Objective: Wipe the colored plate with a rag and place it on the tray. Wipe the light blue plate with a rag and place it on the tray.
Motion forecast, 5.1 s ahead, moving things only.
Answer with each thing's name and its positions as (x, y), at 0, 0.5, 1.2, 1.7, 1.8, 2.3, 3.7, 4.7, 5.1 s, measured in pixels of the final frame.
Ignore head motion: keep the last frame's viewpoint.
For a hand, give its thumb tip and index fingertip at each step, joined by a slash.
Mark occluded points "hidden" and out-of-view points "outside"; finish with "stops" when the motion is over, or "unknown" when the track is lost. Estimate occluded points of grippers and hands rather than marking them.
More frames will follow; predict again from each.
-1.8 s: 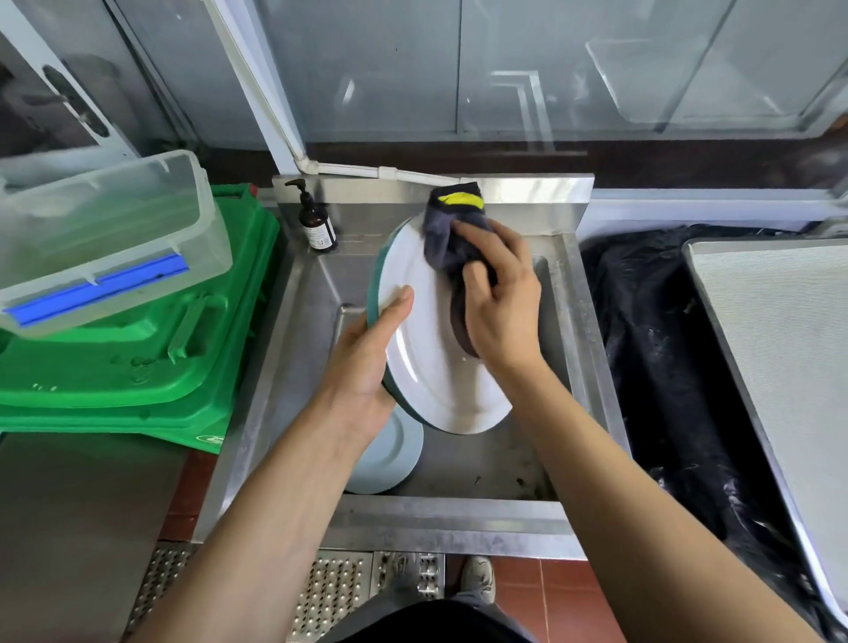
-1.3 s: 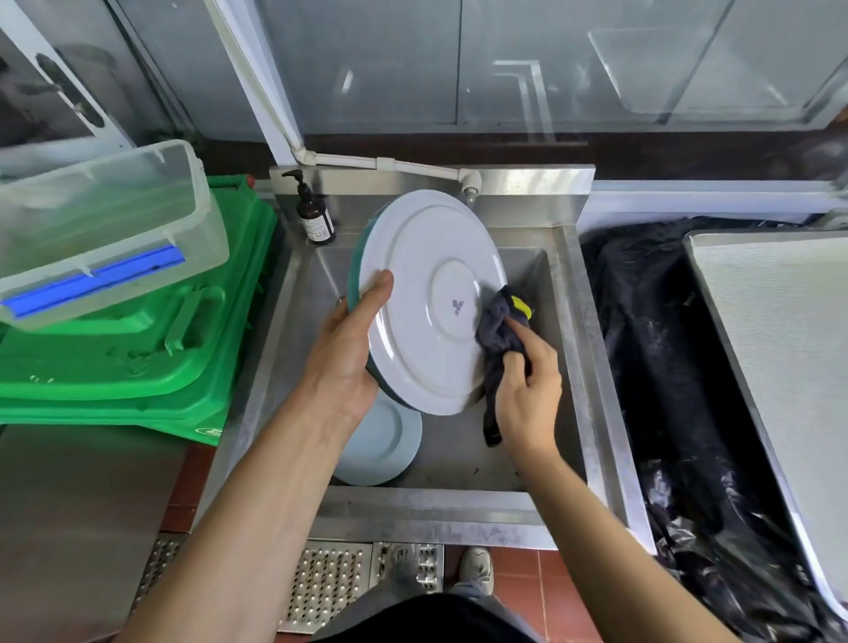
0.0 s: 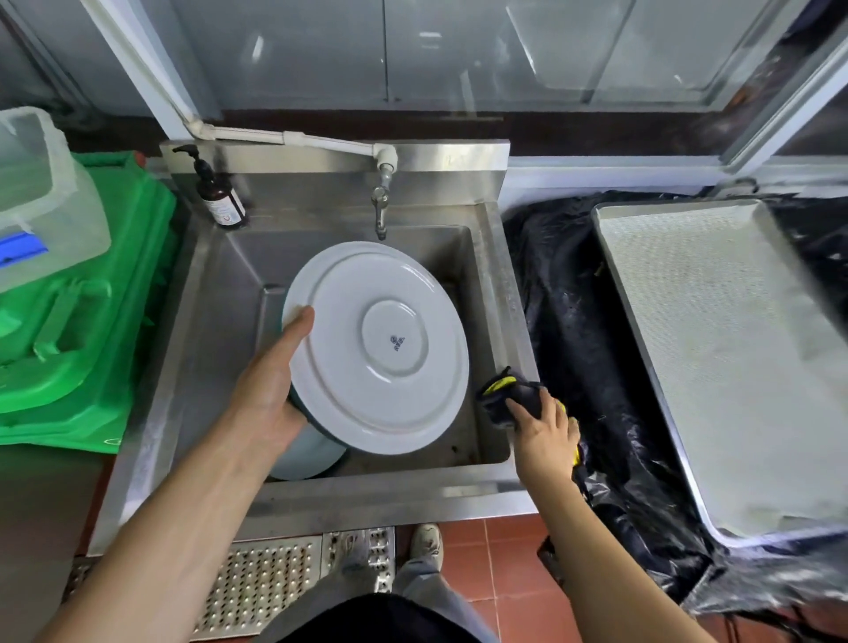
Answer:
teal and orange plate: (376, 349) (405, 344) (425, 334) (435, 317) (437, 316) (476, 337) (722, 422) stops
dark gray and yellow rag: (514, 400) (518, 405) (531, 418) stops
left hand: (318, 314)/(329, 318) (353, 304)/(364, 311) (341, 295)/(359, 306) (317, 316)/(315, 312) (328, 321)/(325, 300) (375, 314)/(394, 304) (723, 381)/(720, 382) (672, 382)/(707, 378) (577, 385)/(611, 377)
right hand: (522, 425)/(511, 396) (509, 429)/(528, 381) (536, 349)/(539, 318) (531, 297)/(539, 350) (529, 300)/(535, 355) (600, 331)/(579, 359) outside (781, 412)/(778, 396) (673, 386)/(666, 367)

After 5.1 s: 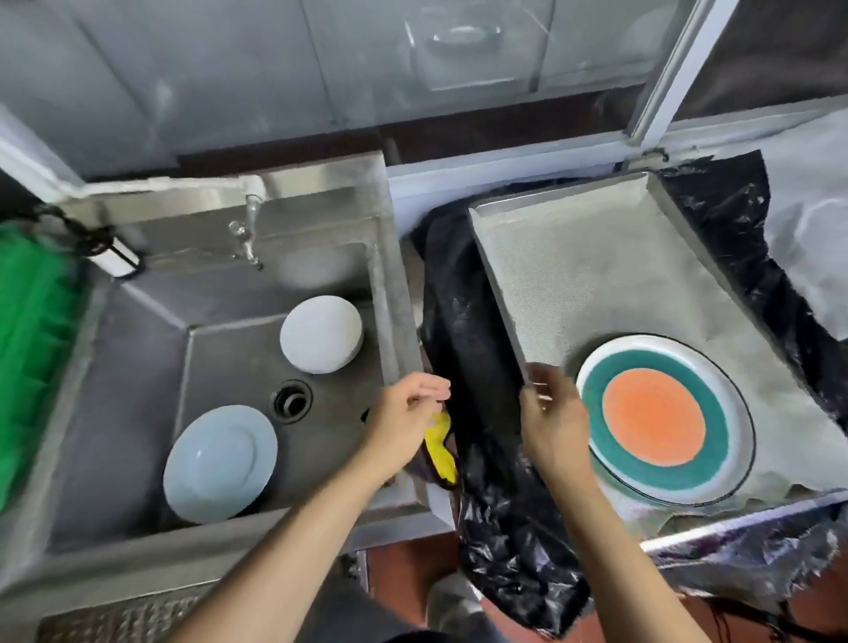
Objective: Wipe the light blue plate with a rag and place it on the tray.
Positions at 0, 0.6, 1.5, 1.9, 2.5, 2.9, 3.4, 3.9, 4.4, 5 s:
dark gray and yellow rag: (435, 448) (435, 448) (435, 448) (435, 448) (435, 448) (435, 448) (435, 448) (435, 448) (435, 448) (409, 423)
light blue plate: (220, 464) (220, 464) (220, 464) (221, 461) (240, 446) (257, 443) (248, 432) (247, 429) (242, 430) (259, 434)
left hand: (420, 403)/(445, 391) (189, 473)/(206, 461) (180, 470)/(176, 458) (189, 486)/(169, 475) (196, 461)/(193, 452) (211, 450)/(203, 451) (209, 447)/(215, 431) (214, 455)/(226, 429) (216, 454)/(227, 424) (229, 454)/(250, 423)
right hand: (525, 391)/(520, 370) (296, 442)/(293, 421) (260, 437)/(261, 424) (261, 439)/(270, 422) (295, 415)/(300, 413) (313, 428)/(313, 432) (312, 422)/(305, 422) (307, 436)/(308, 433) (294, 415)/(292, 398) (380, 444)/(399, 401)

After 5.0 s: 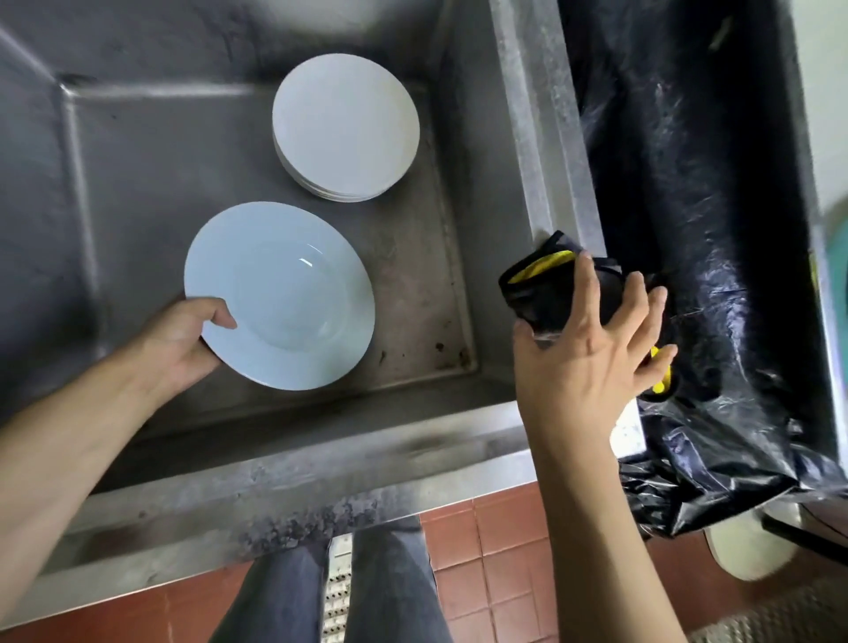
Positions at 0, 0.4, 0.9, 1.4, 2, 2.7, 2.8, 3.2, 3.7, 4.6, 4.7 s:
dark gray and yellow rag: (576, 298) (537, 289) (345, 283) (270, 236) (221, 285) (267, 298) (285, 279) (231, 324) (308, 245) (251, 310) (258, 257)
light blue plate: (280, 296) (288, 295) (266, 294) (271, 299) (270, 295) (271, 296) (271, 295) stops
left hand: (235, 330)/(255, 276) (242, 325)/(261, 282) (220, 310)/(240, 287) (176, 249)/(226, 269) (177, 260)/(221, 265) (176, 252)/(234, 269) (174, 248)/(231, 266) (179, 237)/(233, 265) (171, 252)/(225, 266) (178, 234)/(230, 257) (179, 237)/(227, 258)
right hand: (533, 329)/(585, 262) (510, 312)/(519, 249) (327, 260)/(334, 232) (248, 237)/(252, 204) (213, 297)/(190, 263) (263, 299)/(245, 274) (268, 279)/(259, 255) (231, 314)/(207, 287) (296, 239)/(287, 219) (232, 273)/(226, 253) (243, 232)/(240, 219)

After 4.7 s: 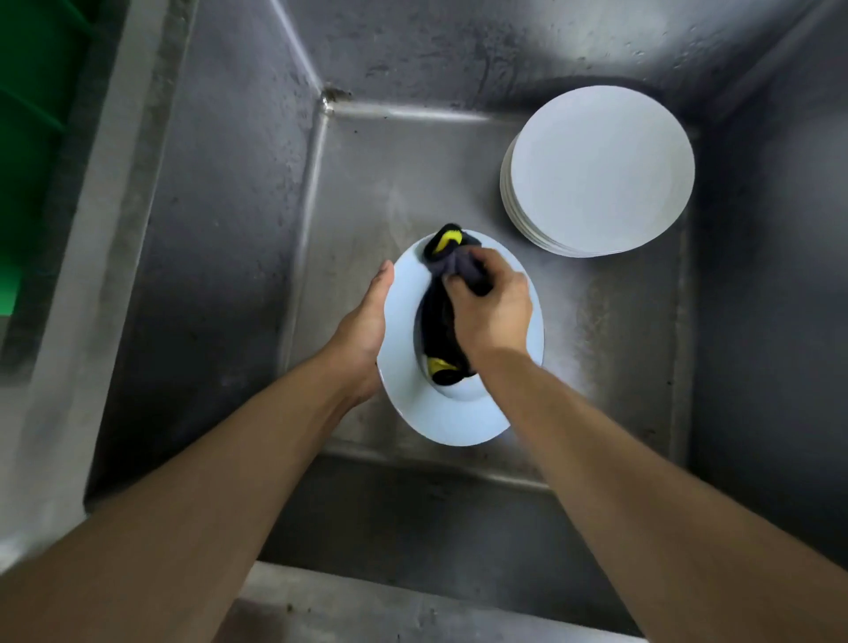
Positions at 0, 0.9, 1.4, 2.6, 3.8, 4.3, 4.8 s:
dark gray and yellow rag: (448, 294) (424, 334) (485, 325) (565, 399) (496, 451) (511, 328) (447, 285)
light blue plate: (458, 339) (459, 339) (457, 338) (413, 297) (412, 304) (403, 342) (401, 353)
left hand: (391, 265)/(424, 291) (382, 269)/(418, 298) (382, 266)/(408, 299) (319, 230)/(364, 257) (297, 263)/(324, 279) (324, 263)/(349, 292) (346, 268)/(358, 314)
right hand: (456, 273)/(455, 257) (427, 352)/(418, 323) (500, 346)/(484, 317) (406, 365)/(428, 362) (480, 348)/(462, 389) (524, 295)/(507, 288) (442, 248)/(442, 266)

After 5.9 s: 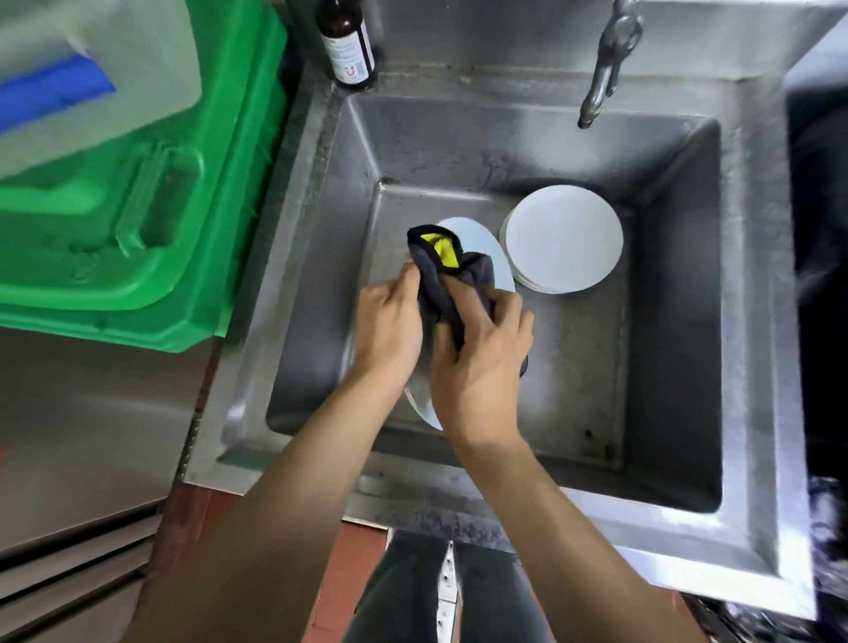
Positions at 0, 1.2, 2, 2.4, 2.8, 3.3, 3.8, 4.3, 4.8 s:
dark gray and yellow rag: (453, 276) (573, 125) hidden hidden hidden (516, 202) (652, 4) hidden (561, 475)
light blue plate: (460, 318) (473, 309) (491, 362) (485, 323) (512, 304) (493, 354) (493, 369) (518, 315) (483, 262)
left hand: (408, 261)/(423, 304) (334, 157)/(379, 229) (335, 137)/(393, 213) (285, 88)/(348, 203) (300, 65)/(398, 185) (312, 153)/(332, 287) (275, 86)/(279, 293) (310, 101)/(367, 213) (223, 115)/(286, 183)
right hand: (452, 322)/(445, 282) (572, 218)/(553, 152) (529, 256)/(569, 25) (453, 294)/(456, 147) (464, 261)/(473, 124) (521, 234)/(514, 148) (622, 112)/(613, 48) (417, 271)/(411, 157) (530, 467)/(535, 398)

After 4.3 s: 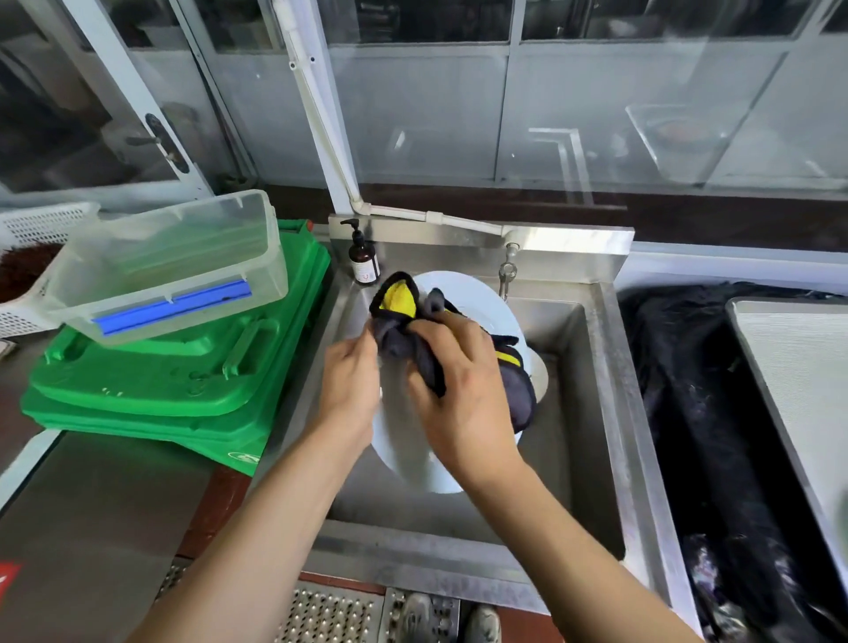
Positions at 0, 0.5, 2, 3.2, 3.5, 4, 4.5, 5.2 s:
dark gray and yellow rag: (424, 334) (457, 425) (597, 440) (641, 556) stops
light blue plate: (447, 382) (437, 368) (466, 402) (573, 419) (521, 428) (544, 404) (632, 431) outside
left hand: (380, 316)/(394, 347) (343, 316)/(359, 338) (396, 342)/(403, 361) (564, 436)/(573, 430) (519, 481)/(550, 452) (476, 377)/(479, 361) (550, 374)/(560, 367) (779, 465)/(792, 457)
right hand: (412, 361)/(410, 332) (457, 448)/(455, 413) (604, 462)/(616, 439) (631, 367)/(607, 415) (602, 429)/(602, 433) (634, 433)/(626, 426) (740, 482)/(749, 468) outside

